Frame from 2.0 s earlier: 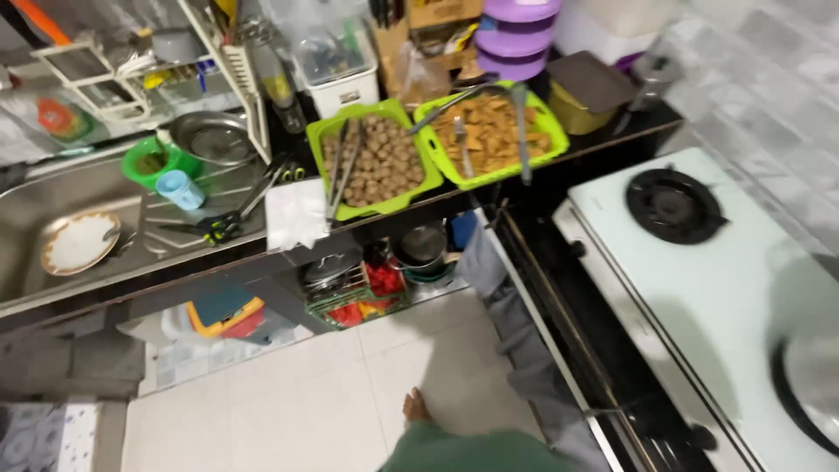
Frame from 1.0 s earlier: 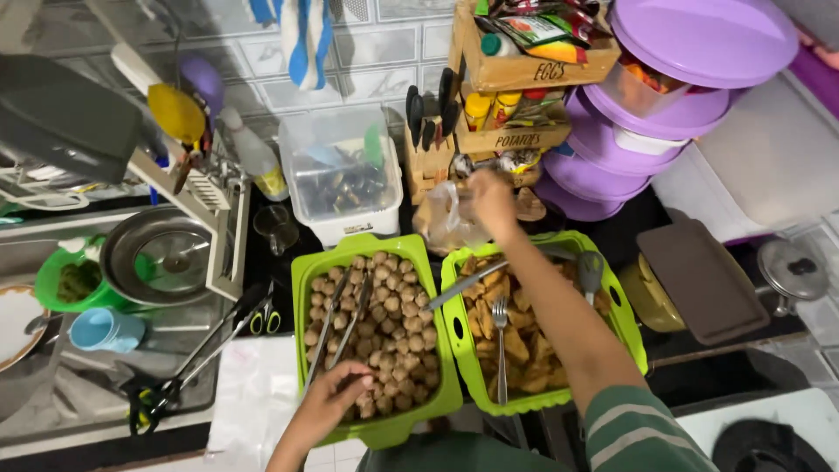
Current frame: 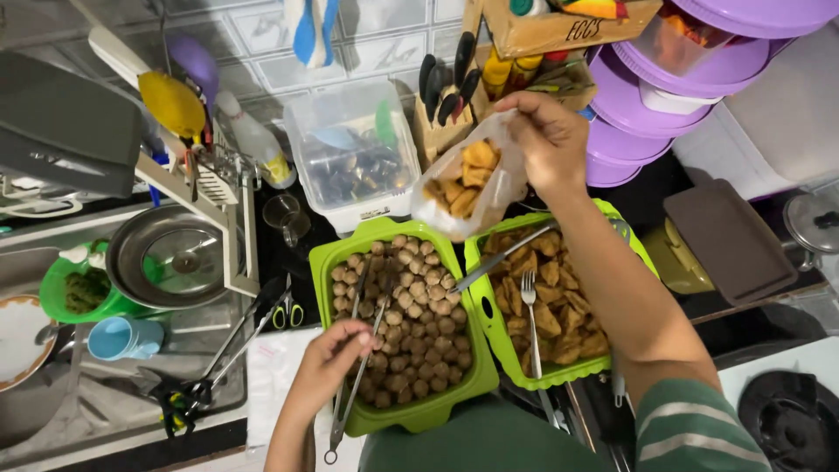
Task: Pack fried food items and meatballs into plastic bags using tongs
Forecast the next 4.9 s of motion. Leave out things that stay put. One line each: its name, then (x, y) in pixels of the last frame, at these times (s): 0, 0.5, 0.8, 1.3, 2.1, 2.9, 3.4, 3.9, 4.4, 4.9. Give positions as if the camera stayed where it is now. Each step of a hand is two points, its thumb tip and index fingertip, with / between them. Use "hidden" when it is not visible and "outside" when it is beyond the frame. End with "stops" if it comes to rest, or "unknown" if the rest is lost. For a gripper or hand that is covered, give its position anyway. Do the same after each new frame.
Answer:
clear plastic bag of fried pieces: (469, 177) (410, 347) (411, 361) (425, 359) (279, 445) hidden hidden hidden (384, 340) (442, 341)
gray tongs with slotted tips: (612, 279) (612, 279) (612, 279) (612, 279) (647, 300) (425, 296) (429, 289) stops
steel tongs with dark solid tips: (361, 347) (361, 347) (361, 347) (361, 347) (361, 347) (361, 347) (371, 332) (416, 330) (538, 348) (600, 311)
left hand: (366, 341)/(376, 337) (399, 353)/(390, 349) (420, 432)/(412, 447) (379, 390)/(378, 354) outside/(152, 442) unknown
right hand: (513, 121)/(502, 108) (422, 295)/(405, 297) (454, 333)/(443, 327) (793, 332)/(811, 340) (649, 358)/(622, 350) (424, 357)/(441, 321) (340, 383)/(355, 353) (404, 366)/(433, 321) (503, 381)/(510, 353) (558, 359)/(556, 340)

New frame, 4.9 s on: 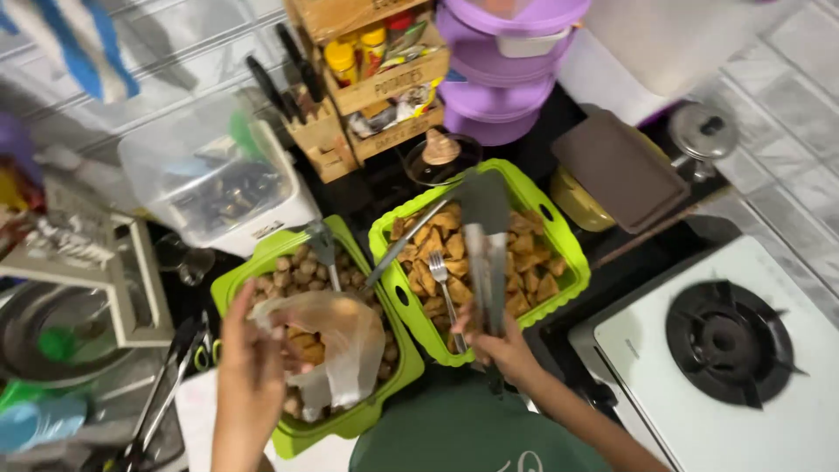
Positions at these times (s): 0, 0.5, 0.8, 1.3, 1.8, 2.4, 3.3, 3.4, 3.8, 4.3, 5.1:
clear plastic bag of fried pieces: (325, 349) (317, 372) (304, 377) (301, 387) (304, 380) (329, 348) (316, 352) (323, 350) (344, 338) (341, 342) (325, 344)
steel tongs with dark solid tips: (489, 275) (334, 313) (345, 315) (427, 278) (542, 285) (560, 302) (571, 263) (565, 265) (534, 256) (571, 280) (450, 343)
left hand: (283, 340)/(251, 281) (272, 366)/(229, 319) (266, 384)/(233, 337) (241, 402)/(230, 344) (249, 362)/(195, 304) (287, 345)/(255, 282) (270, 350)/(231, 291) (280, 349)/(240, 290) (312, 333)/(272, 271) (310, 336)/(274, 277) (288, 328)/(254, 274)
right hand: (468, 331)/(465, 312) (395, 393)/(367, 374) (396, 395)/(368, 378) (452, 327)/(431, 307) (552, 342)/(576, 317) (572, 348)/(583, 324) (581, 306)/(612, 276) (580, 309)/(603, 286) (544, 294)/(565, 262) (582, 311)/(590, 291) (525, 391)/(509, 331)

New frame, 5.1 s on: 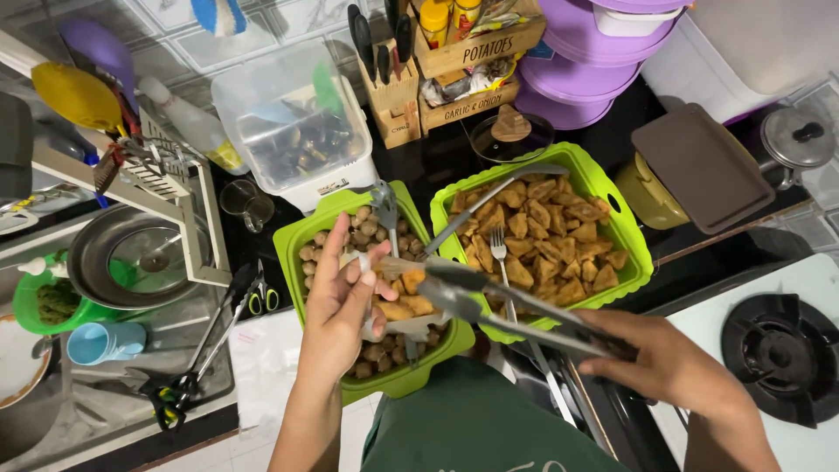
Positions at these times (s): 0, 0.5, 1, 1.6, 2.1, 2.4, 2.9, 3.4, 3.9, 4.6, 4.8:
clear plastic bag of fried pieces: (402, 296) (417, 295) (422, 292) (415, 292) (410, 294) (415, 291) (418, 293) (409, 292) stops
steel tongs with dark solid tips: (524, 312) (666, 273) (633, 256) (497, 300) (657, 265) (625, 249) (639, 261) (516, 296) (653, 295) (680, 300) (690, 304)
right hand: (587, 370)/(575, 311) (672, 314)/(699, 289) (645, 296)/(655, 269) (566, 355)/(554, 295) (660, 304)/(689, 290) (629, 291)/(654, 268) (642, 303)/(653, 291) (569, 365)/(571, 304) (664, 338)/(686, 316) (714, 324)/(688, 289) (707, 340)/(707, 298)

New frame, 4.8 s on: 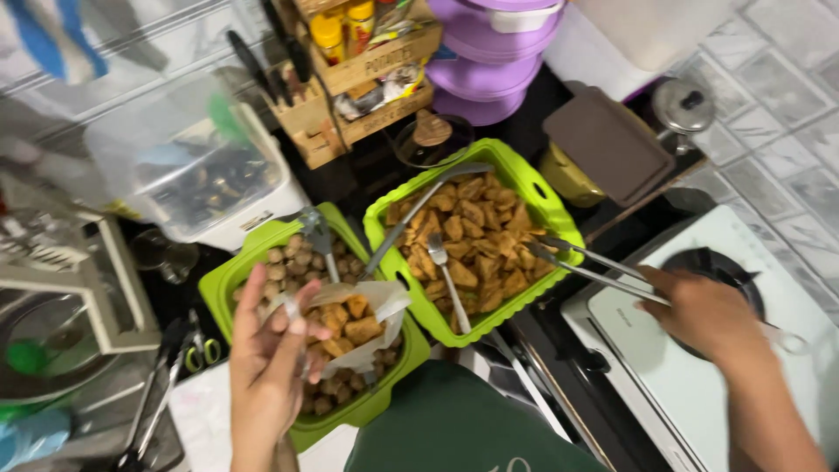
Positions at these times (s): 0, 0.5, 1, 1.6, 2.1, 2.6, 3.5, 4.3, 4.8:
clear plastic bag of fried pieces: (349, 325) (347, 328) (333, 330) (331, 334) (330, 335) (327, 336) (330, 342) (349, 333) (349, 337)
steel tongs with dark solid tips: (623, 277) (480, 322) (451, 273) (361, 269) (312, 286) (412, 241) (547, 237) (552, 294) (556, 300)
left hand: (301, 326)/(259, 265) (298, 326)/(255, 269) (283, 330)/(239, 274) (270, 346)/(229, 294) (251, 347)/(225, 294) (267, 354)/(243, 301) (264, 351)/(241, 297) (288, 339)/(260, 283) (291, 345)/(262, 290)
right hand: (641, 309)/(636, 268) (535, 352)/(512, 297) (470, 332)/(459, 292) (369, 323)/(379, 291) (305, 358)/(310, 324) (381, 316)/(400, 277) (519, 308)/(529, 288) (562, 333)/(578, 310) (568, 343)/(590, 321)

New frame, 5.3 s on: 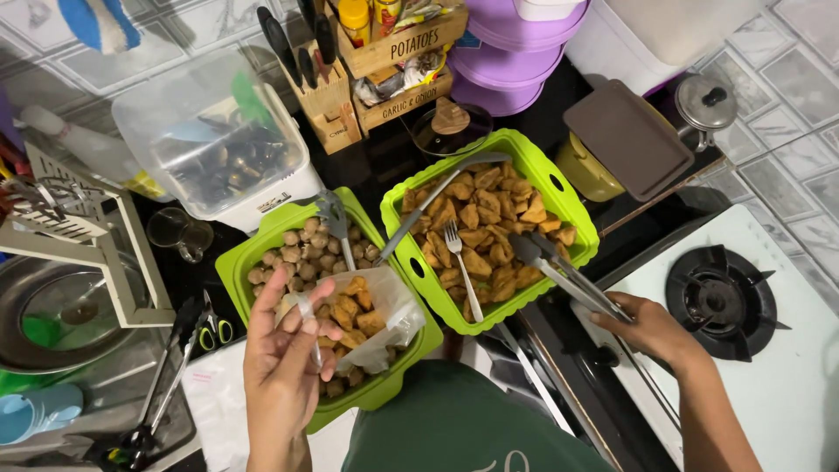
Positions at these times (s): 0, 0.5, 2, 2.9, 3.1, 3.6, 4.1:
steel tongs with dark solid tips: (577, 285) (581, 282) (472, 313) (563, 293) (565, 296) (571, 288) (561, 295)
right hand: (591, 315)/(599, 301) (590, 313)/(602, 297) (529, 364)/(515, 306) (582, 334)/(593, 295) (584, 335)/(592, 299) (601, 333)/(605, 301) (581, 335)/(590, 295)

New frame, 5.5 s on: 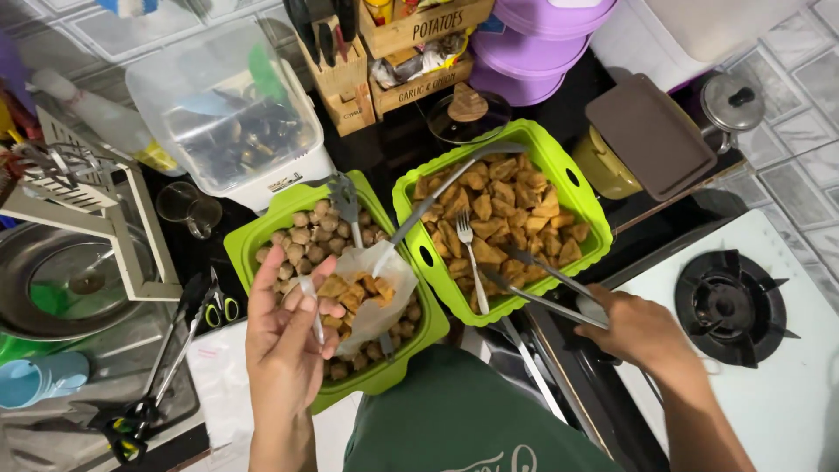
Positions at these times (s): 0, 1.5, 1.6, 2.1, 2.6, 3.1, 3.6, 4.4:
steel tongs with dark solid tips: (557, 291) (457, 302) (500, 259) (541, 263) (562, 263) (512, 249) (543, 243) (537, 280)
golden fried food piece: hidden hidden hidden hidden hidden hidden (502, 209) (437, 231)
left hand: (310, 303)/(277, 249) (296, 308)/(258, 257) (294, 310)/(258, 260) (303, 299)/(268, 247) (305, 303)/(271, 250) (293, 305)/(260, 253) (305, 296)/(273, 244) (312, 297)/(278, 246)
right hand: (576, 334)/(584, 290) (504, 343)/(492, 288) (539, 318)/(539, 267) (555, 303)/(567, 265) (586, 315)/(591, 277) (551, 313)/(557, 255) (566, 287)/(576, 255) (579, 340)/(568, 284)

